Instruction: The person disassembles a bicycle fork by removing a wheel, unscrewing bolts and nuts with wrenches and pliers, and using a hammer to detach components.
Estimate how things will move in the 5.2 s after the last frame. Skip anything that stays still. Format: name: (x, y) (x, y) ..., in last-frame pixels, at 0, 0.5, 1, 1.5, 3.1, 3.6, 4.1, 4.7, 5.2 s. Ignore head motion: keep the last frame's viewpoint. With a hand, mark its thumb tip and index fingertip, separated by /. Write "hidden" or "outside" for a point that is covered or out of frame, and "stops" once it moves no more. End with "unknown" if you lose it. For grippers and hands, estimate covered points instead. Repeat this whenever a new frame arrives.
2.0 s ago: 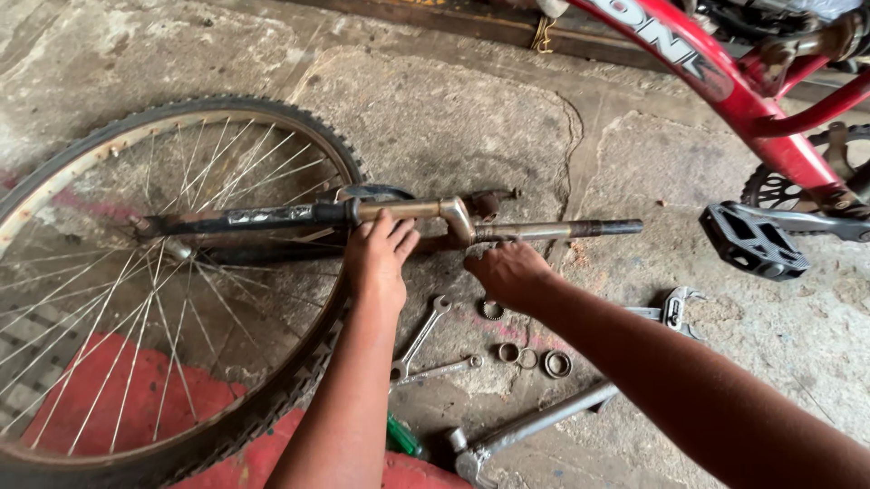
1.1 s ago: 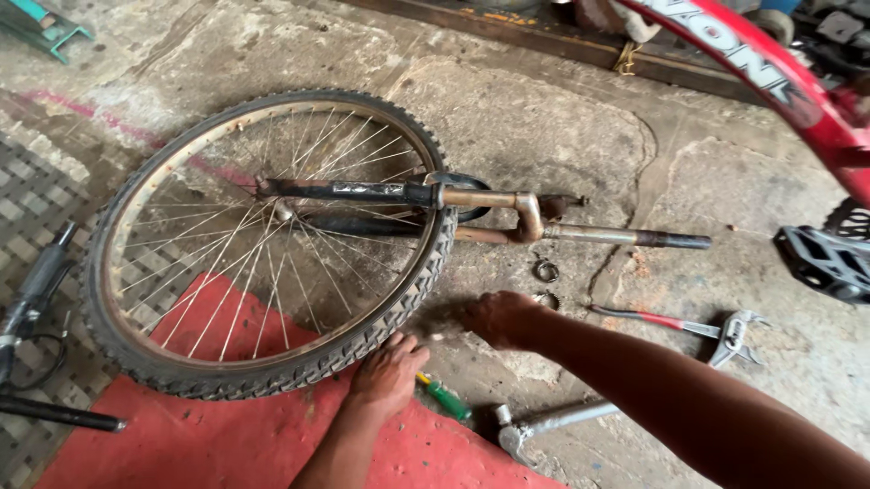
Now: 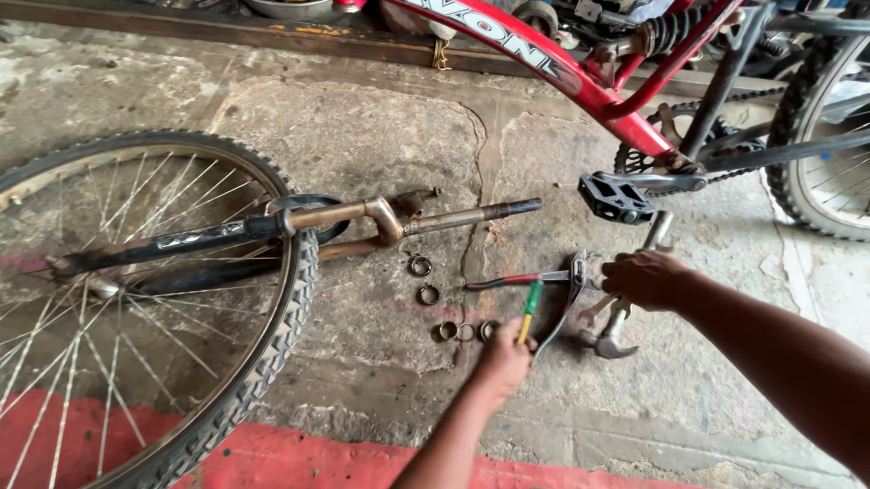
front bicycle wheel with knobby tyre: (102, 292) (102, 292) (91, 309) (53, 297) hidden hidden hidden outside outside
black and chrome bicycle fork: (279, 238) (279, 238) (279, 238) (108, 124) hidden hidden hidden hidden hidden
green and yellow screwdriver: (527, 315) (562, 330) stops
steel claw hammer: (629, 292) (662, 297) stops
small silver open-ended spanner: (612, 310) (626, 302) (640, 294) stops
small silver combination spanner: (598, 306) (618, 282) stops
long silver ring spanner: hidden hidden hidden hidden hidden hidden hidden (485, 344) outside
left hand: (524, 347)/(534, 328) (400, 274)/(389, 258) (229, 239)/(238, 217) (112, 184)/(103, 153) unknown
right hand: (619, 297)/(614, 296) (468, 265)/(470, 251) (332, 239)/(341, 237) (223, 112)/(253, 74) unknown

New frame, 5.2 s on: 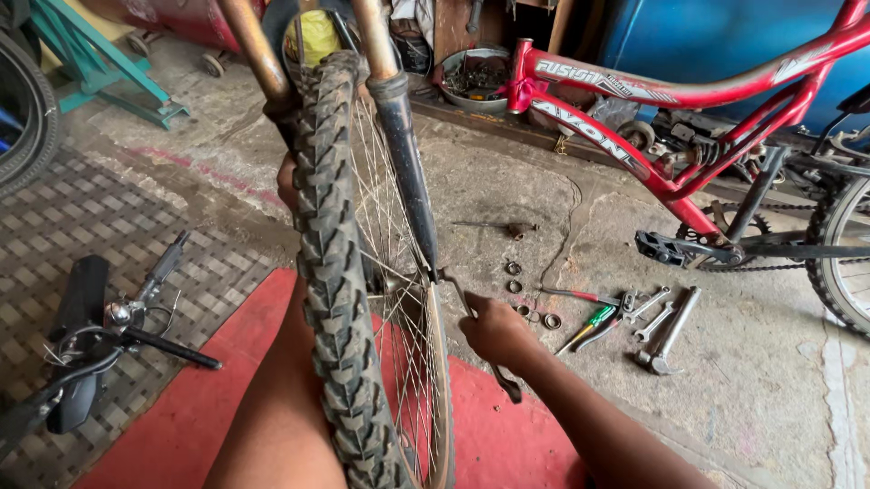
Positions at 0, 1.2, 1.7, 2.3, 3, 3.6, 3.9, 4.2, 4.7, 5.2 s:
front bicycle wheel with knobby tyre: (374, 283) (368, 282) (372, 276) (379, 277) (413, 269) (371, 277) (468, 265) (462, 238) (447, 225) (452, 267)
black and chrome bicycle fork: (381, 102) (360, 97) (368, 90) (381, 96) (424, 92) (365, 148) (364, 201) (346, 147) (413, 95) (434, 121)
long silver ring spanner: (480, 334) (458, 343) (461, 335) (442, 216) (489, 218) (553, 292) (552, 107) (623, 73) (492, 179) (541, 185)
left hand: (338, 172)/(312, 171) (330, 161)/(299, 161) (325, 159)/(292, 158) (325, 159)/(291, 160) (316, 167)/(282, 168) (349, 187)/(318, 190) (366, 183)/(335, 187) (402, 187)/(379, 196) (457, 186)/(453, 185) outside/(386, 41)
right hand: (465, 317)/(467, 295) (471, 359)/(472, 350) (459, 341)/(464, 335) (460, 230)/(452, 216) (497, 234)/(470, 252) (507, 169)/(492, 193) (486, 252)/(545, 192) (536, 170)/(560, 98) (383, 86)/(424, 77) (450, 104)/(444, 112)

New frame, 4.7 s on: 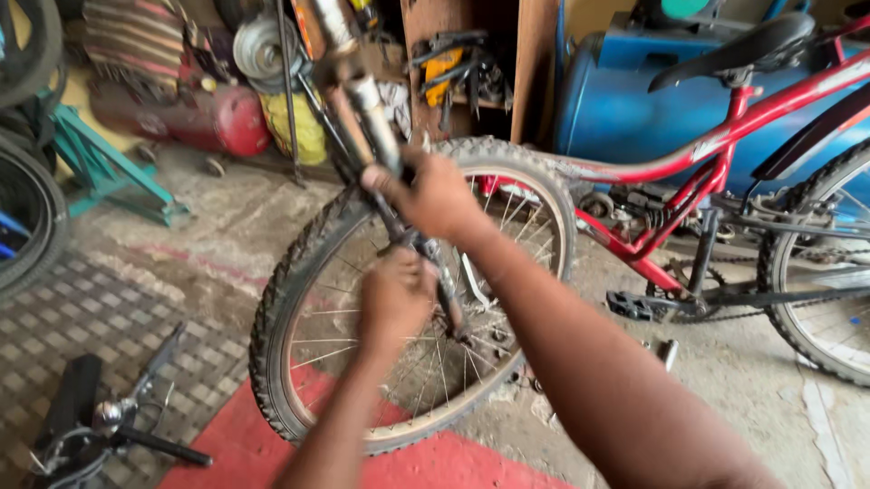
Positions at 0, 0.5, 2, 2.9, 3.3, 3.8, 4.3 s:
front bicycle wheel with knobby tyre: (424, 302) (429, 342) (422, 371) (416, 376) (404, 365) (398, 346) (383, 368)
black and chrome bicycle fork: (387, 190) (405, 213) (411, 183) (402, 190) (377, 173) (357, 169) (328, 178)
long silver ring spanner: (462, 258) (509, 266) (560, 376) (528, 446) (488, 438) (476, 388) (488, 410)
left hand: (432, 265)/(429, 264) (334, 115)/(362, 150) (326, 131)/(345, 163) (359, 144)/(339, 161) (347, 151)/(312, 158) (320, 143)/(295, 139) (284, 150)/(267, 182)
right hand: (360, 186)/(397, 175) (415, 201)/(413, 206) (527, 354)/(508, 360) (481, 419)/(482, 421) (482, 367)/(465, 353) (459, 367)/(493, 320) (520, 440)/(523, 449)

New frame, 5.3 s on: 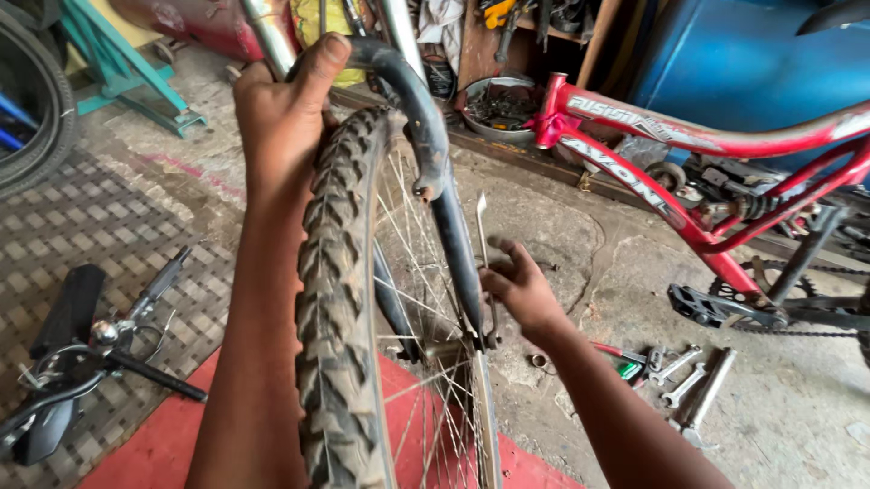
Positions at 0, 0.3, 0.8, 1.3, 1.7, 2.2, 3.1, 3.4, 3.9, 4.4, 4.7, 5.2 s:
front bicycle wheel with knobby tyre: (401, 340) (408, 337) (413, 337) (422, 313) (435, 307) (454, 294) (444, 293) (442, 294) (447, 292) (449, 291) (465, 297) (529, 323)
black and chrome bicycle fork: (387, 95) (390, 89) (401, 88) (420, 79) (436, 74) (465, 66) (464, 64) (465, 63) (472, 61) (482, 60) (495, 67) (547, 112)
long silver ring spanner: (485, 269) (529, 357) (495, 285) (542, 304) (521, 322) (509, 431) stops
left hand: (331, 43)/(317, 90) (337, 38)/(312, 76) (345, 41)/(323, 79) (370, 31)/(339, 65) (400, 27)/(365, 45) (443, 27)/(393, 27) (425, 25)/(395, 21) (429, 23)/(401, 21) (440, 24)/(404, 29) (450, 23)/(414, 26) (476, 21)/(419, 32) (428, 153)/(438, 177)
right hand: (490, 275)/(490, 250) (499, 345)/(500, 336) (509, 299)/(492, 289) (524, 291)/(499, 310) (509, 325)/(511, 319) (526, 311)/(522, 327) (507, 285)/(504, 304) (497, 295)/(499, 298) (500, 300)/(498, 296) (507, 297)/(505, 309) (593, 180)/(546, 166) (578, 154)/(573, 146)

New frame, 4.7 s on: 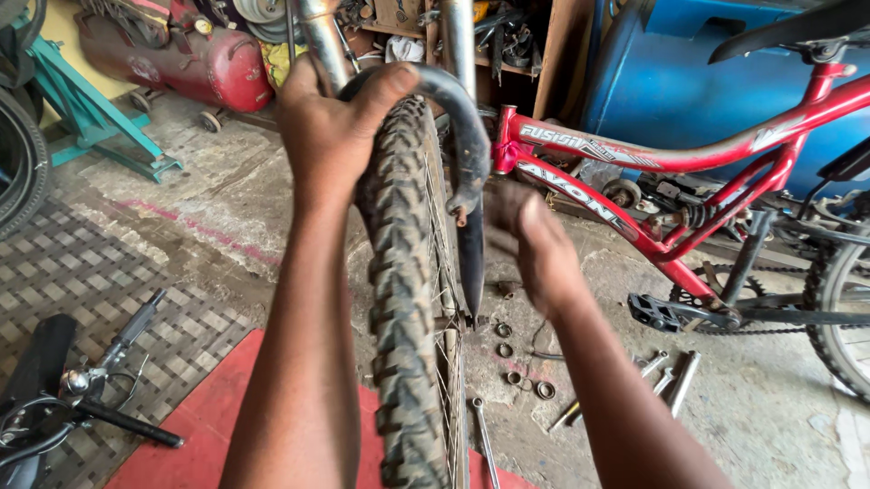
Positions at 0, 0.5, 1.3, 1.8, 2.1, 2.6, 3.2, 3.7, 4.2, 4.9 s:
front bicycle wheel with knobby tyre: (419, 319) (494, 338) (526, 331) (528, 333) (527, 329) (532, 318) (474, 328) (473, 290) (369, 309) (354, 180)
black and chrome bicycle fork: (428, 106) (491, 139) (532, 127) (532, 123) (533, 117) (529, 106) (658, 58) (817, 83) outside (693, 119)
left hand: (402, 68)/(358, 78) (383, 184)/(399, 204) (438, 327)/(440, 342) (445, 318)/(444, 347) (442, 328)/(446, 347) (622, 311)/(513, 184) (524, 266)/(483, 222) (402, 222)/(372, 195) (385, 197)/(327, 145) (319, 111)/(264, 83)
right hand: (536, 200)/(497, 189) (521, 177)/(520, 169) (573, 167)/(570, 174) (571, 161)/(571, 175) (572, 155)/(559, 173) (560, 145)/(561, 155) outside outside outside (770, 98)/(740, 109)

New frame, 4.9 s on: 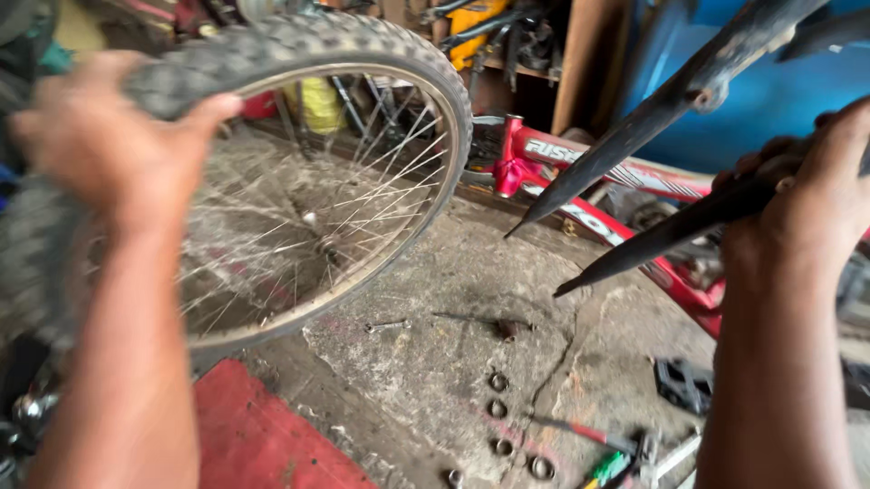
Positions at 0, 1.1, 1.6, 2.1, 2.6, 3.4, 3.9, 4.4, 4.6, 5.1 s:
front bicycle wheel with knobby tyre: (279, 204) (370, 159) (417, 111) (427, 99) stops
black and chrome bicycle fork: (741, 149) (643, 139) (587, 121) (554, 145) (545, 122) outside (605, 107) (337, 199) (328, 209) (345, 226)
left hand: (223, 117)/(139, 80) (374, 41)/(340, 19) (428, 18)/outside (487, 45)/(488, 38) (511, 90)/(520, 121) outside/(864, 87) (614, 71)/(583, 53) (349, 207)/(315, 192) (336, 220)/(304, 202) (349, 235)/(322, 221)
right hand: (868, 126)/(816, 139) (662, 153)/(651, 164) (575, 144)/(566, 162) (546, 172)/(549, 183) (558, 151)/(559, 169) outside (644, 125)/(625, 148) (444, 271)/(468, 250) (490, 371)/(509, 353) (486, 456)/(523, 442)

